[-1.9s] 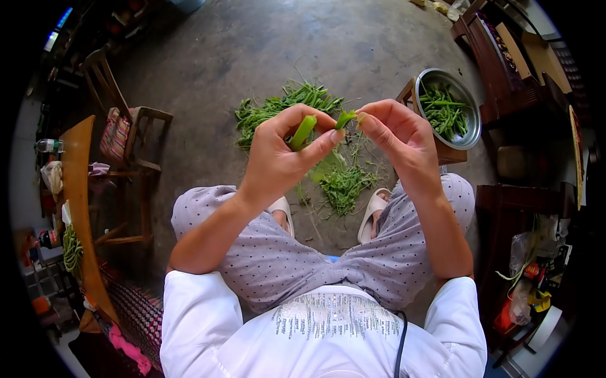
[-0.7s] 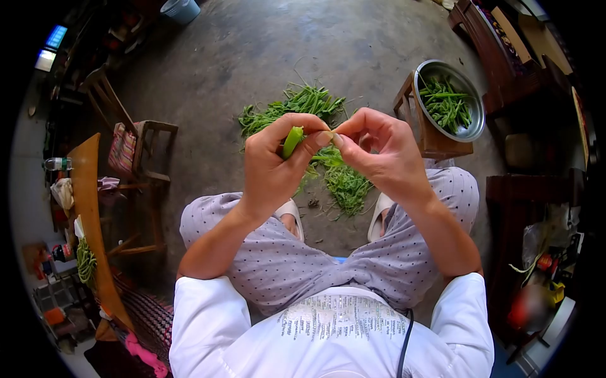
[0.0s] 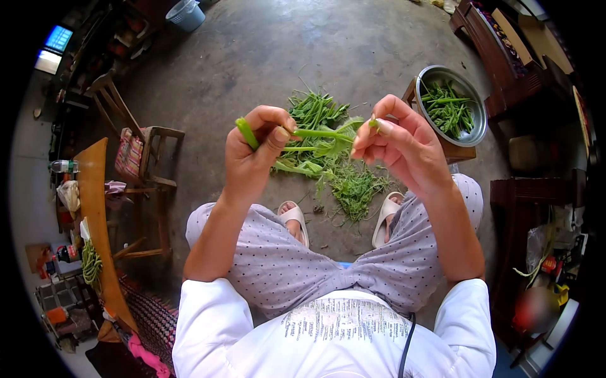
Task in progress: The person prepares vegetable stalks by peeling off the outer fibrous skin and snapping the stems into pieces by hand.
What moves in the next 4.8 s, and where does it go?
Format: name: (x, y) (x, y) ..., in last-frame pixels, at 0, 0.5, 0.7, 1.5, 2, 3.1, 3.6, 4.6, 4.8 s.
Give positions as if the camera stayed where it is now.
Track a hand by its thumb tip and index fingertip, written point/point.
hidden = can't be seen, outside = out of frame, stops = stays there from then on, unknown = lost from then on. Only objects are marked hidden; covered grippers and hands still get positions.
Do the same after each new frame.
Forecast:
thick green vegetable stalk: (249, 135) (245, 134) (272, 136) (286, 139) (289, 139) (300, 140) (305, 142) (299, 137) (297, 132)
broad green leaf with stem: (333, 140) (322, 148) (343, 166) (360, 177) (344, 163) (333, 166) (334, 177) (388, 131) (382, 144)
long thin green tendril: (301, 148) (294, 161) (311, 169) hidden hidden hidden hidden hidden hidden
leafy green shoot tip: (305, 169) (303, 189) (327, 210) (317, 204) (318, 201) (311, 198) (311, 196) (312, 192) (331, 190)
left hand: (287, 127)/(289, 125) (274, 121)/(281, 120) (303, 129)/(313, 122) (323, 139)/(327, 138) (324, 144)/(330, 139) (326, 149)/(328, 146) (325, 147)/(328, 147) (336, 146)/(330, 141) (340, 138)/(335, 137)
right hand: (383, 123)/(380, 133) (357, 145)/(357, 128) (338, 152)/(331, 141) (348, 146)/(335, 161) (343, 153)/(339, 151) (342, 148)/(341, 140) (341, 142)/(339, 137) (431, 98)/(419, 85) (420, 99)/(405, 90)

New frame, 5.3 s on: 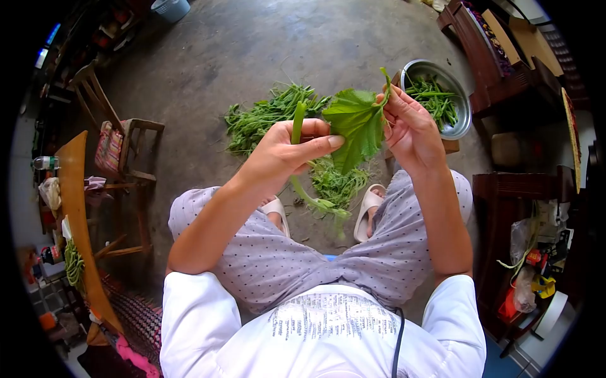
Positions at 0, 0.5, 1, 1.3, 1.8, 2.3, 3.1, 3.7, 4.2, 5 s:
thick green vegetable stalk: (297, 126) (276, 123) (276, 148) (281, 148) (295, 125) (310, 117) (301, 121) (303, 123) (311, 122) (276, 135)
broad green leaf with stem: (357, 123) (387, 117) hidden hidden hidden hidden hidden hidden hidden hidden
long thin green tendril: hidden (324, 164) (299, 151) (308, 140) (320, 126) hidden hidden (335, 155) (351, 122) (455, 105)
leafy green shoot tip: (327, 206) (320, 209) (313, 185) (317, 188) (300, 160) (320, 151) hidden hidden (336, 169) (321, 179)
left hand: (338, 141)/(339, 141) (314, 120)/(330, 116) (277, 91)/(319, 107) (286, 98)/(304, 101) (294, 119)/(297, 111) (313, 130)/(312, 115) (306, 126)/(303, 117) (299, 121)/(302, 111) (314, 132)/(313, 127) (284, 143)/(270, 141)
right hand: (400, 92)/(384, 86) (418, 92)/(406, 84) (330, 150)/(329, 135) (331, 145)/(329, 137) (342, 130)/(338, 120) (330, 141)/(329, 131) (334, 131)/(330, 119) (324, 131)/(322, 125) (376, 86)/(365, 78) (528, 102)/(525, 94)

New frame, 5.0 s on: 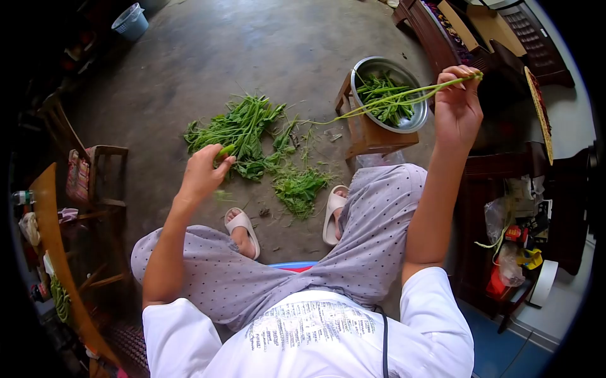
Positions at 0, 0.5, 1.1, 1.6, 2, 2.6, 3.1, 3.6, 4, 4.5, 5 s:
thick green vegetable stalk: (225, 151) (243, 142) (265, 148) (265, 142) (262, 132) (245, 161) (247, 155) (253, 141) (247, 144) (251, 143) (253, 141)
long thin green tendril: (402, 96) (332, 130) (320, 119) (310, 107) (297, 113) hidden hidden hidden hidden hidden hidden
leafy green shoot tip: (265, 191) (258, 198) (247, 242) (259, 217) (263, 215) (273, 212) (278, 217) (274, 185) (278, 204) (281, 176) hidden
left hand: (234, 158)/(220, 157) (275, 149)/(283, 137) (289, 149)/(305, 159) (293, 141)/(306, 135) (284, 131)/(294, 134) (259, 108)/(274, 104) (244, 106)/(270, 96) (226, 105)/(239, 102) (225, 114)/(238, 119) (231, 128)/(242, 124) (244, 137)/(245, 127)
right hand: (483, 82)/(480, 74) (382, 79)/(364, 65) (369, 66)/(357, 61) (331, 79)/(324, 76) (306, 101)/(309, 96) (396, 77)/(400, 59) (281, 123)/(280, 122) (260, 148)/(259, 141) (264, 134)/(264, 131) (268, 148)/(266, 146) (269, 147)/(270, 145)

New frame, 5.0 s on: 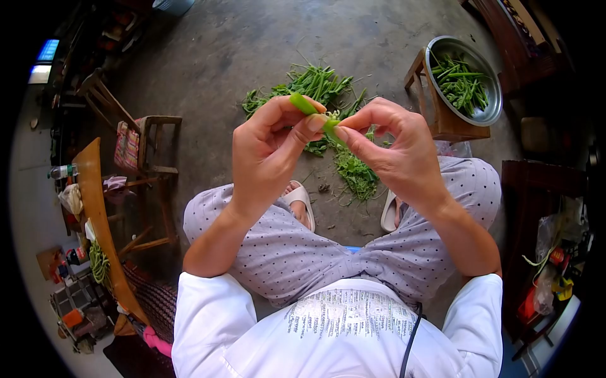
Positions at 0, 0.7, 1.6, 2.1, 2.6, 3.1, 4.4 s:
thick green vegetable stalk: (327, 126) (322, 124) (327, 124) (316, 125) (321, 124) (323, 123) (266, 100)
left hand: (317, 121)/(317, 108) (297, 105)/(305, 95) (313, 113)/(320, 102) (286, 109)/(294, 98) (303, 113)/(312, 101) (312, 117)/(321, 105) (188, 95)/(190, 75)
right hand: (345, 134)/(346, 131) (351, 128)/(351, 119) (348, 135)/(344, 128) (357, 123)/(346, 116) (346, 137)/(343, 121) (347, 138)/(355, 129) (426, 117)/(424, 115)

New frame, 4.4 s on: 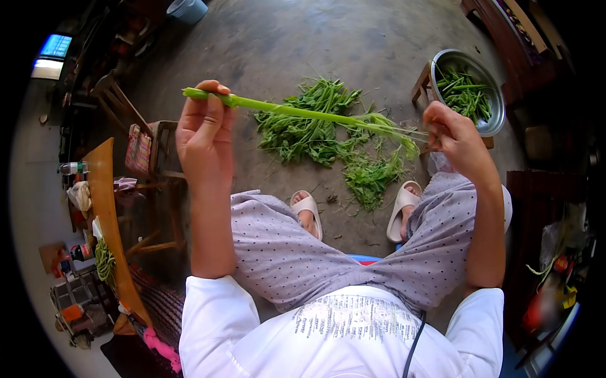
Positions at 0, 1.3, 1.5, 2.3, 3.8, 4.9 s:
thick green vegetable stalk: (284, 110) (276, 143) (277, 139) (227, 143) (297, 139) (254, 146)
leafy green shoot tip: (390, 129) (314, 183) (321, 180) (304, 158) (343, 155) (374, 156)
left hand: (212, 101)/(214, 83) (233, 118)/(254, 115) (233, 114)/(253, 115) (161, 124)/(180, 111) (313, 133)/(306, 121) (212, 103)/(238, 89)
right hand: (430, 128)/(428, 126) (303, 157)/(309, 155) (318, 153)/(322, 147) (336, 153)/(323, 127) (327, 149)/(330, 134) (364, 125)/(367, 135)

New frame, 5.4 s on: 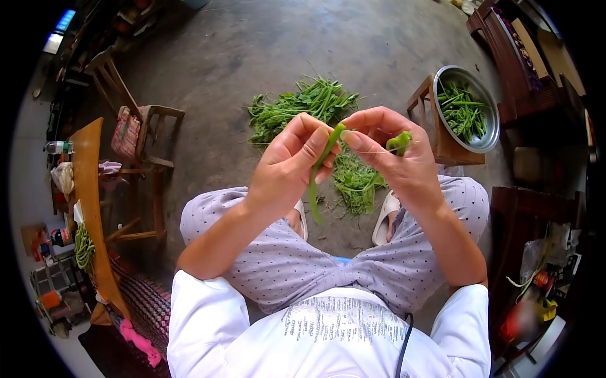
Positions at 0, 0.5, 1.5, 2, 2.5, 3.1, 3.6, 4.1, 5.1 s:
thick green vegetable stalk: (319, 165) (328, 177) (323, 206) (319, 206) (316, 194) (312, 142) (286, 128) (320, 149) (509, 101)
leafy green shoot tip: (399, 144) (410, 133) (394, 143) (375, 155) (407, 167) (434, 187) (413, 185) (393, 170) (405, 142)
left hand: (314, 127)/(326, 134) (330, 142)/(339, 127) (331, 158)/(346, 138) (334, 158)/(345, 141) (321, 142)/(334, 125) (279, 103)/(285, 87) (264, 84)/(268, 60) (307, 105)/(315, 74) (410, 121)/(398, 95)
right hand: (347, 137)/(345, 127) (366, 123)/(356, 122) (358, 134)/(362, 125) (370, 155)/(362, 136) (366, 162)/(371, 160) (409, 195)/(399, 188) (371, 189)/(367, 161) (357, 169)/(344, 177) (386, 143)/(390, 127)

